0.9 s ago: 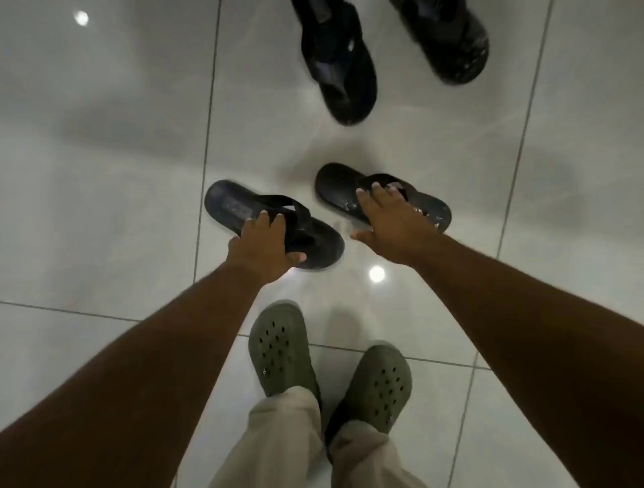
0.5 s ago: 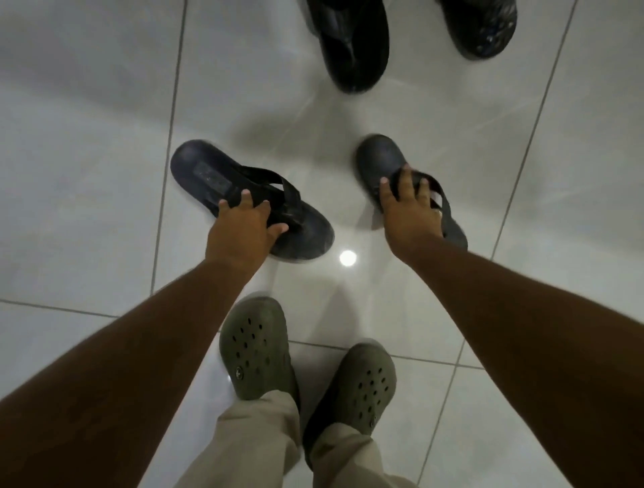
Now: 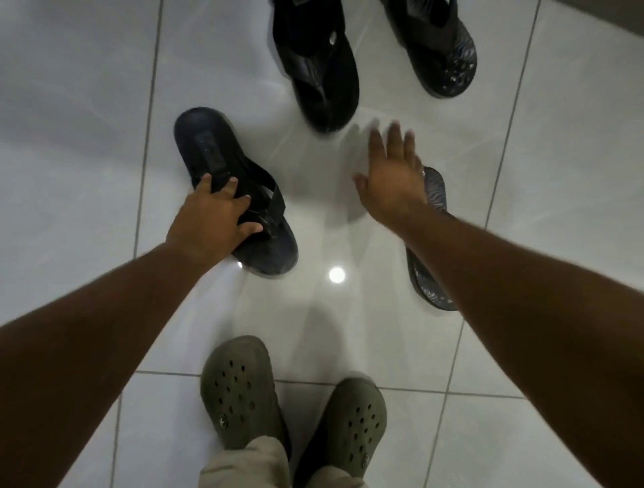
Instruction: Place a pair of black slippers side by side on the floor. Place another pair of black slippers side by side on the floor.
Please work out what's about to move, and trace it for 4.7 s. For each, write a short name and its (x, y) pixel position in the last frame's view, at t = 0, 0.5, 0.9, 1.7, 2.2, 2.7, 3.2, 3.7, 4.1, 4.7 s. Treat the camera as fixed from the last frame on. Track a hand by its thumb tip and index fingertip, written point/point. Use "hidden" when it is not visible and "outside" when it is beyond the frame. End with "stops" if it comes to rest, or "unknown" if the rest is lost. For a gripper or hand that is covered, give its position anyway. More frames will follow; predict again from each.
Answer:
black slipper with insole label: (235, 191) (220, 185) (200, 210) (186, 230) (193, 232) stops
black slipper with insole label: (316, 52) (302, 92) (283, 214) (262, 234) (267, 233) stops
black slipper with white-worn pattern: (433, 239) (433, 239) (433, 239) (433, 239) (433, 239) (441, 244) (373, 247) (367, 266) (373, 259) (370, 257)
black slipper with white-worn pattern: (431, 35) (431, 35) (431, 35) (431, 35) (431, 35) (433, 19) (459, 180) (457, 274) (431, 263) (421, 265)
left hand: (257, 225)/(244, 202) (246, 223)/(225, 212) (211, 257)/(200, 239) (194, 278)/(190, 258) (298, 209)/(286, 154) (470, 264)/(450, 213) (383, 282)/(388, 217) (366, 301)/(374, 244) (369, 292)/(373, 243) (317, 311)/(314, 237)
right hand: (358, 175)/(379, 126) (311, 161)/(304, 114) (278, 289)/(278, 234) (263, 276)/(277, 225) (377, 175)/(418, 113) (436, 100)/(435, 30) (435, 257)/(440, 212) (436, 296)/(455, 266) (418, 295)/(415, 270) (349, 307)/(369, 254)

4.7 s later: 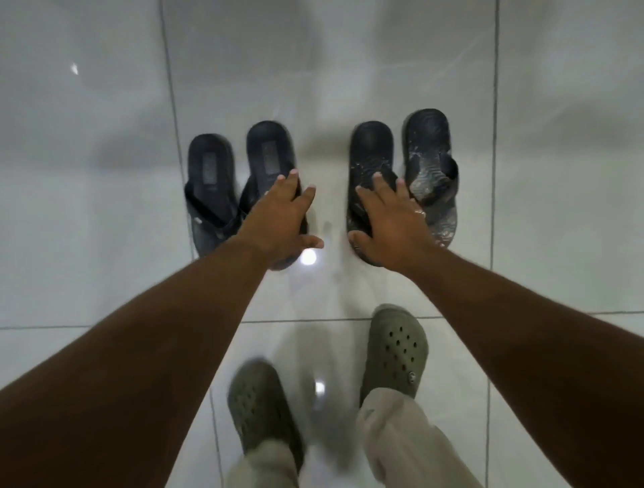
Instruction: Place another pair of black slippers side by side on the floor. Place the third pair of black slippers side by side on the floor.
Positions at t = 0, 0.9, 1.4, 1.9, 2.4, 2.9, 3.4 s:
black slipper with insole label: (212, 199) (126, 211) (99, 208) (107, 212) (107, 212) (107, 212) hidden
black slipper with insole label: (271, 193) (181, 202) (154, 203) (152, 204) (152, 204) (152, 204) hidden
black slipper with white-worn pattern: (371, 191) (371, 191) (371, 191) (371, 191) (382, 196) (451, 203) (527, 188)
black slipper with white-worn pattern: (431, 181) (431, 181) (431, 181) (431, 181) (434, 186) (500, 191) (577, 182)
left hand: (324, 240)/(310, 180) (142, 239)/(132, 213) (112, 238)/(103, 213) (199, 256)/(186, 203) (379, 245)/(385, 187) (457, 239)/(462, 194) (531, 224)/(542, 173)
right hand: (351, 232)/(362, 183) (177, 231)/(178, 201) (154, 242)/(148, 207) (272, 236)/(285, 188) (424, 225)/(430, 190) (499, 228)/(501, 196) (578, 218)/(577, 185)

